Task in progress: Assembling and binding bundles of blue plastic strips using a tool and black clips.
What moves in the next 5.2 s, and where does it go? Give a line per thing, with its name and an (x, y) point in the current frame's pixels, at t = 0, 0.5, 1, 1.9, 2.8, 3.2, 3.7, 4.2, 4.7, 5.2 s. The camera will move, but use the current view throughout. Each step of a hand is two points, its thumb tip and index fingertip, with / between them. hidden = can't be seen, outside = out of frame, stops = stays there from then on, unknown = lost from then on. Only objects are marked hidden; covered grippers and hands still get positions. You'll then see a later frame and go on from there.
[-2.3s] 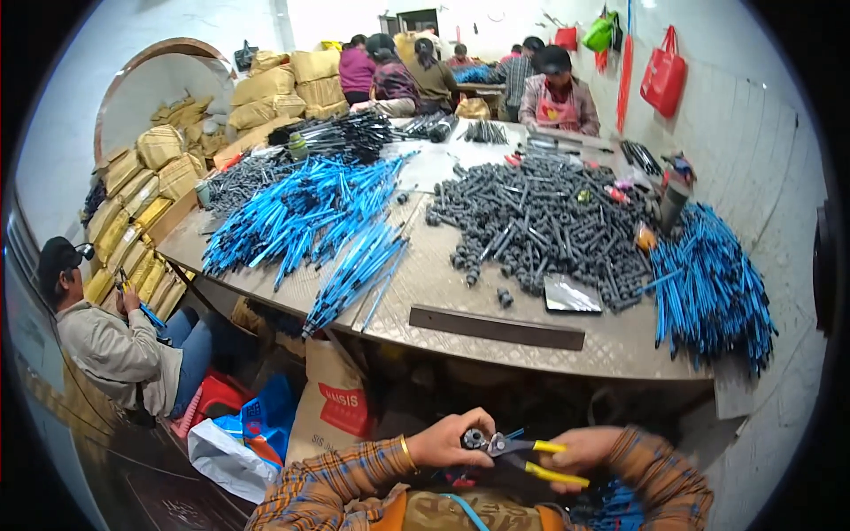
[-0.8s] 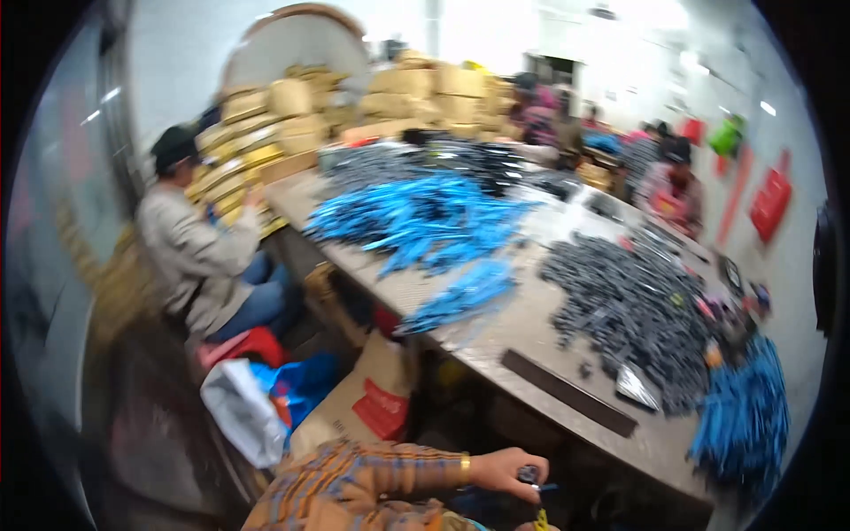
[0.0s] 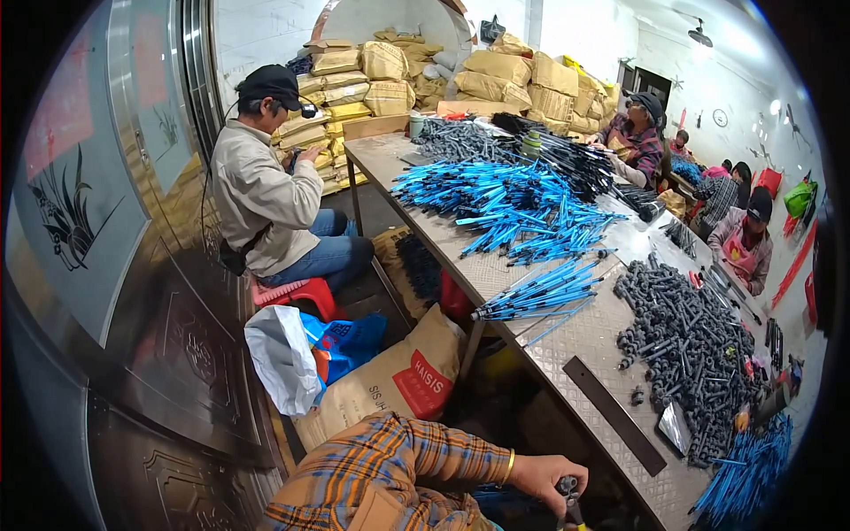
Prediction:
yellow-handled pliers: (576, 515) (558, 513) outside (568, 513) (532, 474) (559, 497) (558, 500) (556, 503) (521, 486) (537, 520)
bundle of blue umbrella ribs: (531, 500) (520, 492) (521, 500) (528, 494) (530, 478) (532, 473) (526, 479) (522, 480) (523, 477) (531, 493)
left hand: (560, 515)/(566, 500) (540, 505)/(556, 487) (527, 518)/(551, 504) (543, 503)/(558, 490) (542, 478)/(565, 451) (539, 474)/(552, 460) (530, 482)/(544, 473) (520, 488)/(537, 477) (530, 471)/(534, 461) (526, 491)/(544, 477)
right hand: outside/(562, 530) outside/(573, 513) outside outside (519, 482)/(526, 474) (550, 517)/(548, 504) (552, 524)/(550, 510) (549, 530)/(546, 522) (515, 503)/(516, 505) outside

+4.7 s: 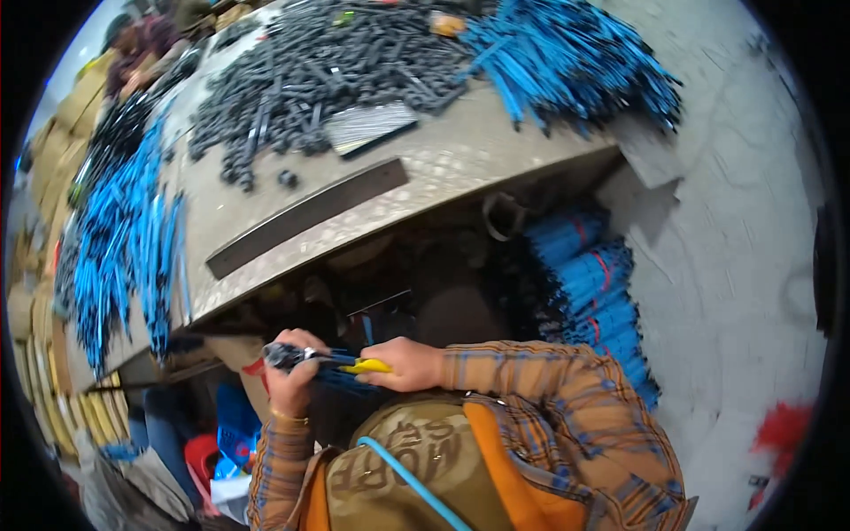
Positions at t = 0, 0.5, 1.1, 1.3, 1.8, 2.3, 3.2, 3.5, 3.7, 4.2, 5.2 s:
yellow-handled pliers: (348, 362) (395, 364) (419, 382) (430, 373) (422, 381) (419, 366) (415, 362) (414, 354) (411, 356) (402, 364) (510, 158)
bundle of blue umbrella ribs: (325, 372) (348, 368) (363, 376) (372, 377) (360, 376) (357, 373) (356, 381) (354, 378) (354, 379) (352, 379) (326, 361)
left hand: (318, 365)/(311, 351) (339, 381)/(336, 344) (361, 383)/(359, 350) (373, 384)/(372, 352) (369, 379)/(368, 348) (371, 375)/(368, 345) (372, 384)/(377, 350) (369, 381)/(370, 351) (367, 379)/(367, 350) (361, 373)/(359, 355) (308, 340)/(304, 315)
right hand: (368, 375)/(376, 370) (424, 390)/(409, 382) (442, 397)/(426, 394) (464, 400)/(434, 393) (449, 397)/(419, 396) (453, 394)/(427, 380) (446, 364)/(450, 376) (443, 360)/(443, 368) (439, 364)/(439, 372) (424, 379)/(426, 385) (530, 193)/(532, 168)

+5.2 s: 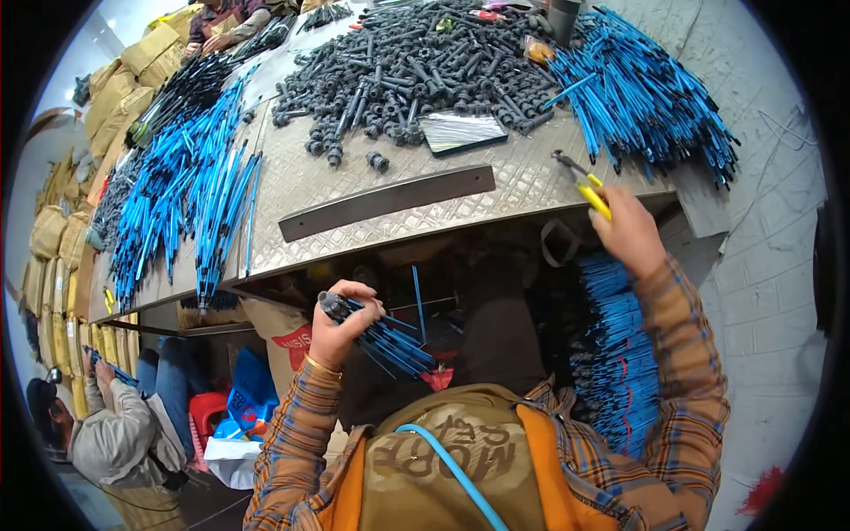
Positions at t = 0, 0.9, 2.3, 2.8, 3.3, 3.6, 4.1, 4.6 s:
bundle of blue umbrella ribs: (381, 339) (386, 375) (404, 382) (386, 411) (389, 404) (391, 385) (417, 358) (409, 375)
left hand: (369, 315)/(369, 290) (300, 323)/(315, 321) (372, 374)/(380, 383) (359, 417)/(369, 404) (359, 408)/(372, 395) (367, 369)/(373, 362) (362, 90)/(357, 88) (345, 188)/(348, 166)
right hand: (596, 219)/(601, 197) (383, 377)/(355, 361) (401, 390)/(389, 372) (399, 416)/(400, 402) (396, 415)/(393, 406) (398, 393)/(388, 389) (423, 361)/(401, 353) (421, 379)/(411, 375)

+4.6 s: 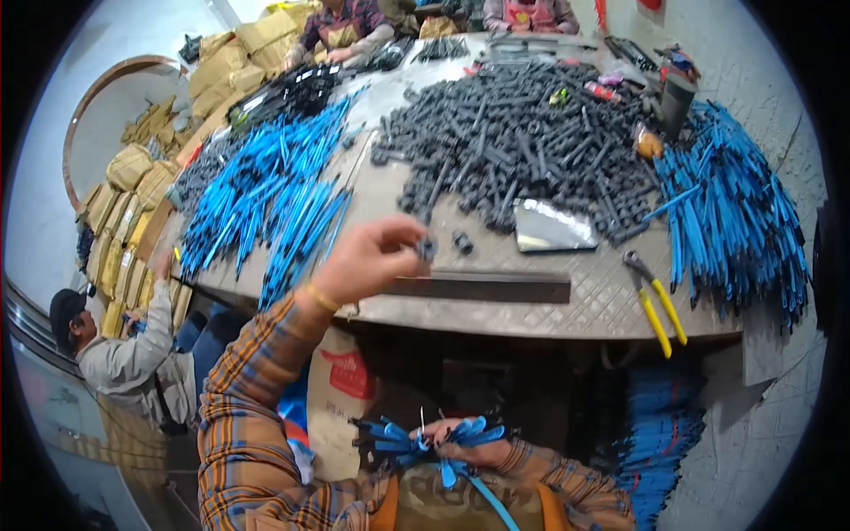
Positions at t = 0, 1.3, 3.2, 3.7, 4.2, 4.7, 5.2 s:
bundle of blue umbrella ribs: (428, 443) (370, 449) (403, 460) (379, 351) (397, 375) (415, 400) (421, 395)
gray notched plastic cap: (425, 248) (368, 436) (401, 456) (379, 362) (391, 383) (404, 398) (413, 389)
left hand: (421, 265)/(430, 241) (347, 453)/(369, 436) (394, 439)/(395, 396) (389, 381)/(370, 353) (403, 397)/(402, 378) (421, 406)/(417, 398) (427, 406)/(427, 390)
right hand: (436, 451)/(429, 444) (386, 460)/(402, 449) (410, 467)/(408, 451) (391, 384)/(398, 360) (394, 415)/(406, 372) (410, 450)/(412, 400) (450, 409)/(427, 391)

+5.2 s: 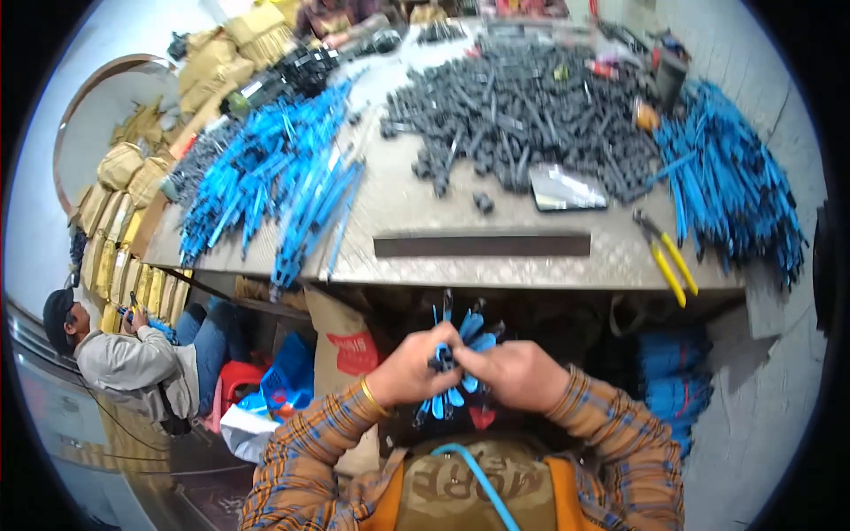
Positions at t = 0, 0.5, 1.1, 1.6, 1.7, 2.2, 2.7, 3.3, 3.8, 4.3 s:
yellow-handled pliers: (665, 256) (665, 256) (658, 235) (690, 223) (701, 215) (656, 209) (430, 346) (425, 349) (435, 350) (464, 403)
bundle of blue umbrella ribs: (452, 361) (465, 350) (450, 353) (386, 364) (373, 366) (346, 375) (343, 379) (357, 368) (374, 363) (388, 387)
gray notched plastic cap: (442, 356) (454, 351) (438, 353) (380, 361) (367, 359) (339, 367) (333, 374) (352, 370) (368, 368) (382, 385)
left hand: (457, 372)/(456, 355) (463, 373)/(463, 354) (451, 366)/(443, 355) (393, 376)/(387, 364) (378, 377)/(375, 366) (354, 387)/(356, 379) (353, 395)/(361, 373) (377, 393)/(380, 359) (393, 390)/(396, 360) (402, 406)/(407, 377)
right hand: (482, 372)/(460, 355) (477, 364)/(477, 360) (664, 259)/(674, 249) (684, 226)/(695, 230) (690, 224)/(700, 232) (639, 224)/(643, 217) (451, 373)/(425, 356) (456, 352)/(433, 331) (465, 341)/(453, 330) (486, 418)/(465, 423)

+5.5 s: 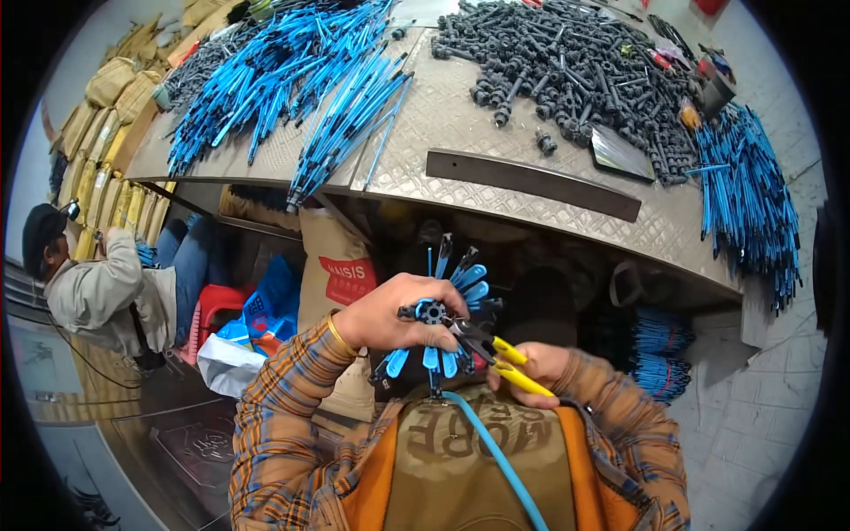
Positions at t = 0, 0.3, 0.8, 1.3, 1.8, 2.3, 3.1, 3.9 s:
yellow-handled pliers: (502, 357) (500, 325) (510, 349) (514, 346) (509, 352) (526, 315) (692, 243) (692, 243)
bundle of blue umbrella ribs: (436, 316) (438, 300) (452, 319) (450, 321) (442, 319) (457, 288) (535, 249) (374, 133)
gray notched plastic cap: (430, 313) (431, 306) (444, 315) (441, 318) (436, 317) (447, 289) (446, 357) (352, 207)
left hand: (453, 347)/(458, 315) (452, 344)/(455, 312) (464, 352)/(477, 314) (463, 357)/(475, 319) (455, 354)/(467, 321) (472, 320)/(480, 291) (375, 164)/(370, 77) (334, 161)/(336, 144)
right hand: (535, 377)/(502, 361) (532, 368)/(508, 335) (526, 363)/(529, 369) (537, 358)/(535, 368) (526, 369)/(526, 381) (542, 342)/(549, 328) (505, 315)/(487, 284) (391, 168)/(382, 163)

